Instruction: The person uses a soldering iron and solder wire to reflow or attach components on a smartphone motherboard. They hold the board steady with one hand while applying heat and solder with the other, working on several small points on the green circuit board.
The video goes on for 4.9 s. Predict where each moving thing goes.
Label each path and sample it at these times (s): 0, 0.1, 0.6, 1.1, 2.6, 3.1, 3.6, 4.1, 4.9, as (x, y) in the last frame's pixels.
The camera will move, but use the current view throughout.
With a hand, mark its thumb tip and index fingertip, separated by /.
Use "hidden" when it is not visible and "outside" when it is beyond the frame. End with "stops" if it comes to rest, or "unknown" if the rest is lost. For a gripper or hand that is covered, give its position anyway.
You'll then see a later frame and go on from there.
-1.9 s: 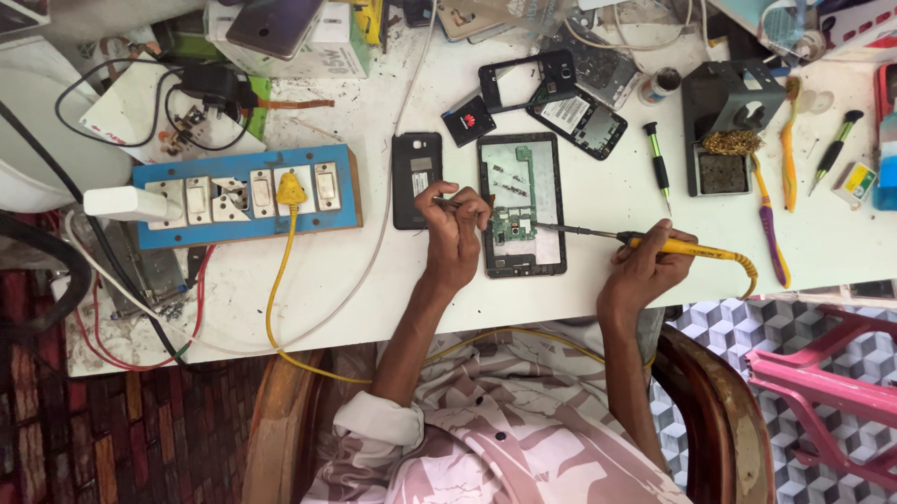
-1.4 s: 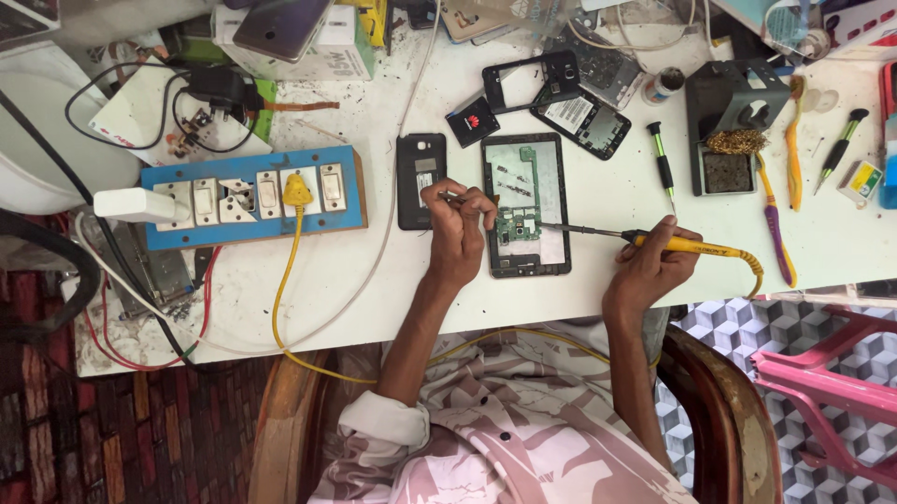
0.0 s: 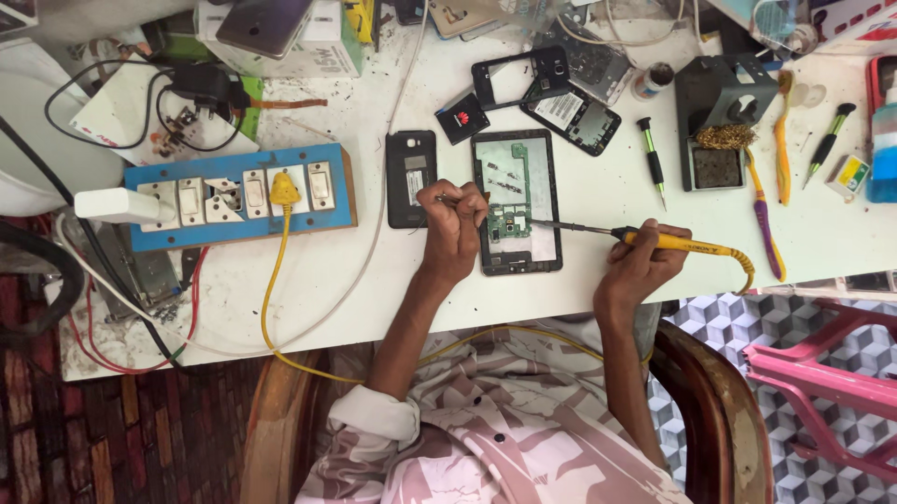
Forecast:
left hand: (470, 194)/(458, 196) (470, 196)/(460, 196) (461, 191)/(456, 185) (466, 190)/(458, 189) (455, 184)/(447, 183) (449, 186)/(444, 184) (446, 184)/(440, 184) (448, 186)/(443, 181) (453, 187)/(448, 180)

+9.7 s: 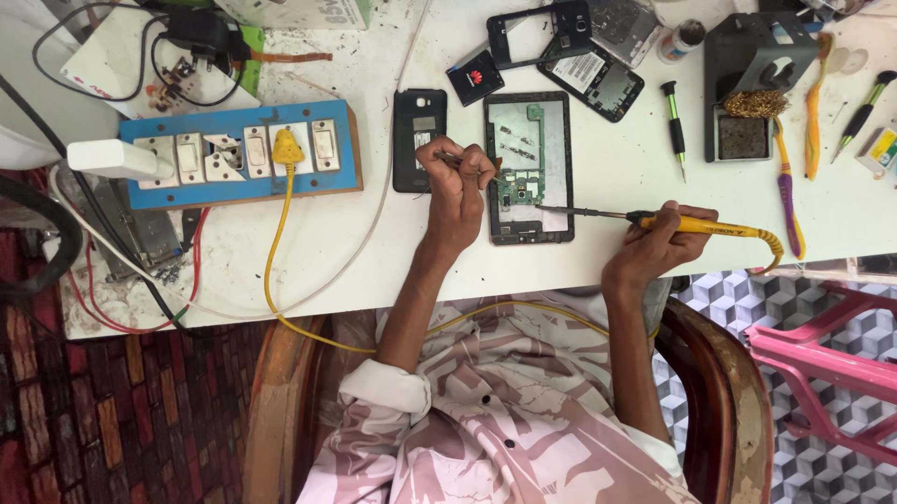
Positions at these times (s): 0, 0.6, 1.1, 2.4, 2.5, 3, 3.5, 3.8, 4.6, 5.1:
yellow soldering iron: (652, 221) (651, 218) (648, 216) (646, 214) (647, 213) (649, 219) (650, 221) (653, 218) (643, 201) (645, 203)
right hand: (674, 200)/(674, 212) (674, 200)/(676, 205) (672, 196)/(672, 206) (669, 194)/(665, 206) (669, 194)/(664, 204) (676, 204)/(674, 210) (675, 205)/(683, 202) (679, 201)/(677, 206) (665, 186)/(660, 196) (665, 190)/(661, 198)

